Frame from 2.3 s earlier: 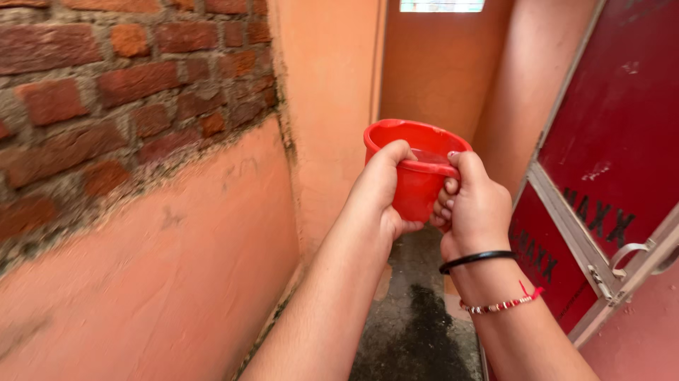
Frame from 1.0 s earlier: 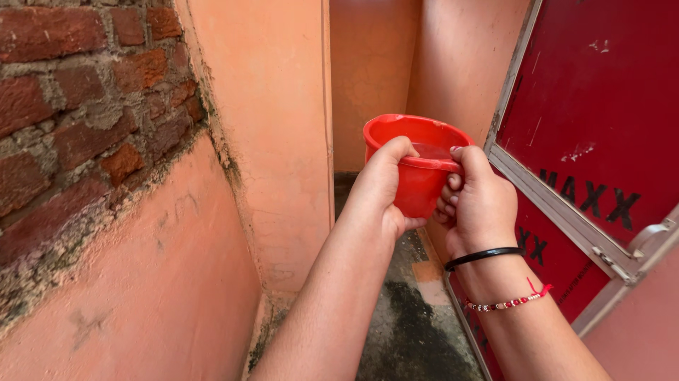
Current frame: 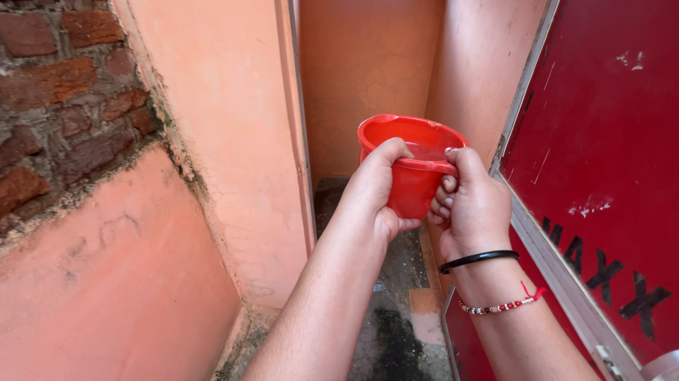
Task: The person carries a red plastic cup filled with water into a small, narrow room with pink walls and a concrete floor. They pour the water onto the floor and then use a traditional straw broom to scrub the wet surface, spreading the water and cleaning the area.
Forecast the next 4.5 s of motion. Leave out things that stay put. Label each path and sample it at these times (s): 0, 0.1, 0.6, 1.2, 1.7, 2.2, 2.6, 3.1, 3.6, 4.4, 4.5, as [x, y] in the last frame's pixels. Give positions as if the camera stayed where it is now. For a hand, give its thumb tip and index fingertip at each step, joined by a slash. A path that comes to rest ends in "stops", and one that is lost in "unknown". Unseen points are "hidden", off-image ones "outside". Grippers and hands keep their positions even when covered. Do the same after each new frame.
red plastic mug: [415, 167] [420, 168] [421, 163] [364, 116] [340, 117] [344, 115] [367, 102] [404, 93] [414, 93] [384, 77] [379, 78]
left hand: [403, 148]/[406, 152] [412, 148]/[415, 150] [412, 145]/[413, 149] [359, 102]/[373, 108] [334, 108]/[347, 112] [340, 105]/[350, 110] [362, 92]/[370, 97] [400, 84]/[406, 91] [410, 83]/[418, 92] [380, 71]/[392, 76] [375, 72]/[386, 78]
right hand: [454, 150]/[459, 185] [459, 151]/[465, 186] [456, 147]/[461, 178] [389, 103]/[387, 127] [359, 105]/[357, 127] [364, 103]/[362, 123] [387, 91]/[387, 110] [425, 82]/[426, 100] [435, 81]/[437, 98] [399, 69]/[399, 81] [394, 71]/[395, 81]

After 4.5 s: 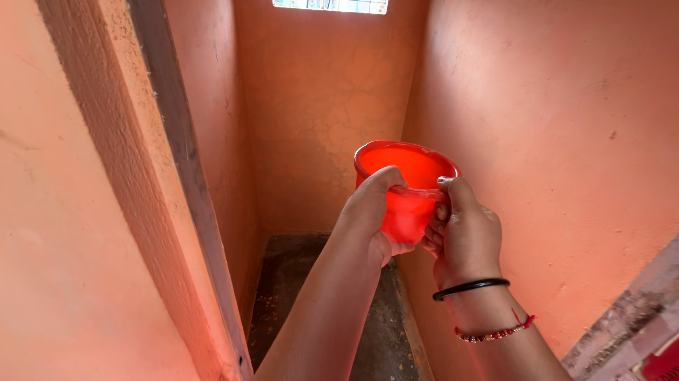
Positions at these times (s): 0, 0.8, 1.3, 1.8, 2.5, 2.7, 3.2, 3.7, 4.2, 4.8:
red plastic mug: [408, 193] [373, 190] [387, 169] [427, 156] [433, 151] [420, 149] [383, 140] [360, 165] [359, 190] [358, 223]
left hand: [400, 179]/[417, 184] [367, 179]/[378, 182] [385, 157]/[388, 164] [425, 142]/[426, 151] [430, 143]/[426, 149] [418, 140]/[421, 146] [379, 135]/[381, 143] [355, 166]/[358, 173] [355, 194]/[354, 199] [355, 228]/[355, 231]
right hand: [446, 182]/[453, 211] [402, 179]/[409, 206] [415, 158]/[419, 180] [454, 145]/[458, 165] [455, 141]/[459, 158] [440, 140]/[443, 155] [399, 139]/[395, 146] [373, 167]/[374, 174] [371, 194]/[373, 200] [371, 227]/[371, 231]

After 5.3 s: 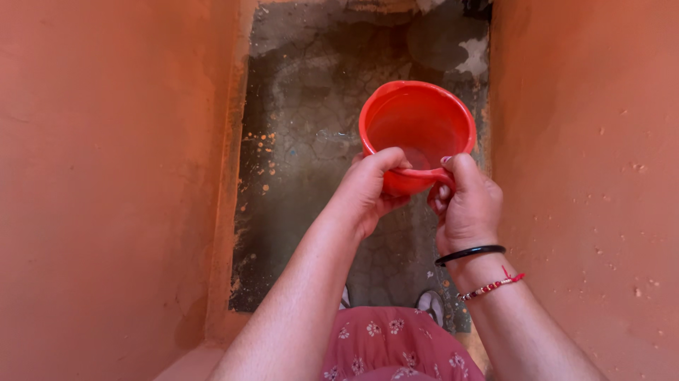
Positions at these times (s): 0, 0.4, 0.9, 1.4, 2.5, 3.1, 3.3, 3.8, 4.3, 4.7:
red plastic mug: [417, 137] [415, 146] [413, 169] [409, 187] [434, 210] [464, 194] [448, 203] [421, 190] [403, 155] [385, 174]
left hand: [401, 159]/[400, 155] [402, 171]/[389, 155] [400, 190]/[392, 176] [397, 204]/[390, 193] [430, 211]/[413, 212] [456, 199]/[444, 194] [441, 208]/[431, 205] [416, 187]/[418, 192] [399, 153]/[408, 155] [382, 179]/[383, 180]
right hand: [452, 158]/[451, 174] [445, 171]/[441, 179] [435, 193]/[429, 199] [428, 208]/[423, 213] [450, 222]/[447, 228] [478, 210]/[474, 216] [463, 217]/[459, 225] [440, 192]/[438, 200] [423, 152]/[425, 162] [405, 173]/[407, 182]

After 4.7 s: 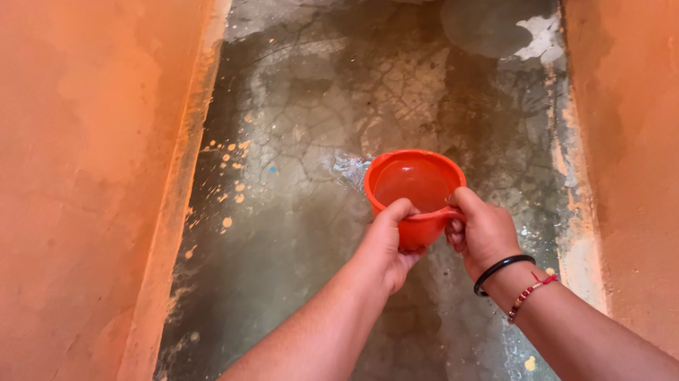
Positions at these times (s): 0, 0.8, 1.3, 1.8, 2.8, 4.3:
red plastic mug: [415, 199] [322, 246] [261, 207] [252, 236] [228, 86] outside
left hand: [409, 207]/[411, 209] [315, 245]/[326, 250] [251, 198]/[275, 205] [245, 243]/[265, 243] [207, 68]/[237, 79] outside
right hand: [454, 196]/[458, 214] [352, 230]/[361, 254] [282, 183]/[298, 200] [278, 222]/[289, 241] [254, 60]/[264, 81] outside

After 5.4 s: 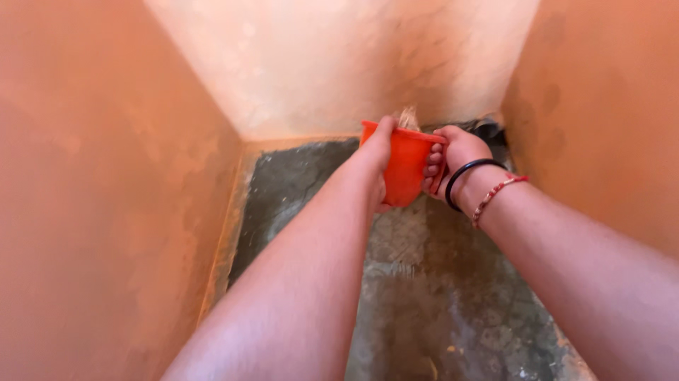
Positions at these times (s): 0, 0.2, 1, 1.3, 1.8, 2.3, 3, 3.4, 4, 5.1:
red plastic mug: [401, 164] [421, 174] [454, 272] [490, 288] [512, 299] [475, 324] [397, 312] [369, 287] outside hidden
left hand: [395, 123]/[430, 153] [414, 135]/[435, 163] [449, 250]/[433, 271] [503, 247]/[438, 273] [549, 257]/[485, 272] [487, 275]/[438, 291] [354, 268]/[343, 290] [304, 244]/[296, 264] unknown
right hand: [437, 135]/[444, 149] [458, 150]/[466, 171] [494, 262]/[500, 290] [534, 275]/[551, 302] [553, 307]/[573, 325] [521, 310]/[534, 350] [455, 310]/[454, 330] [443, 269]/[443, 305] unknown

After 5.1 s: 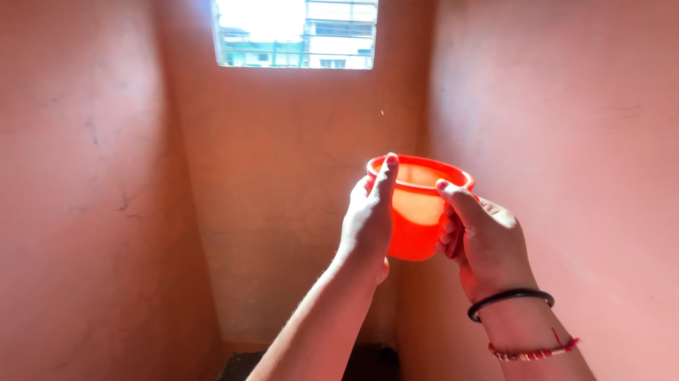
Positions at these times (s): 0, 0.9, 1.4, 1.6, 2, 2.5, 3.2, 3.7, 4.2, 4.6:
red plastic mug: [418, 206] [558, 256] outside outside hidden hidden hidden hidden hidden hidden
left hand: [386, 162]/[380, 174] [534, 199]/[523, 228] outside outside unknown
right hand: [445, 185]/[453, 211] [620, 252]/[624, 298] outside unknown

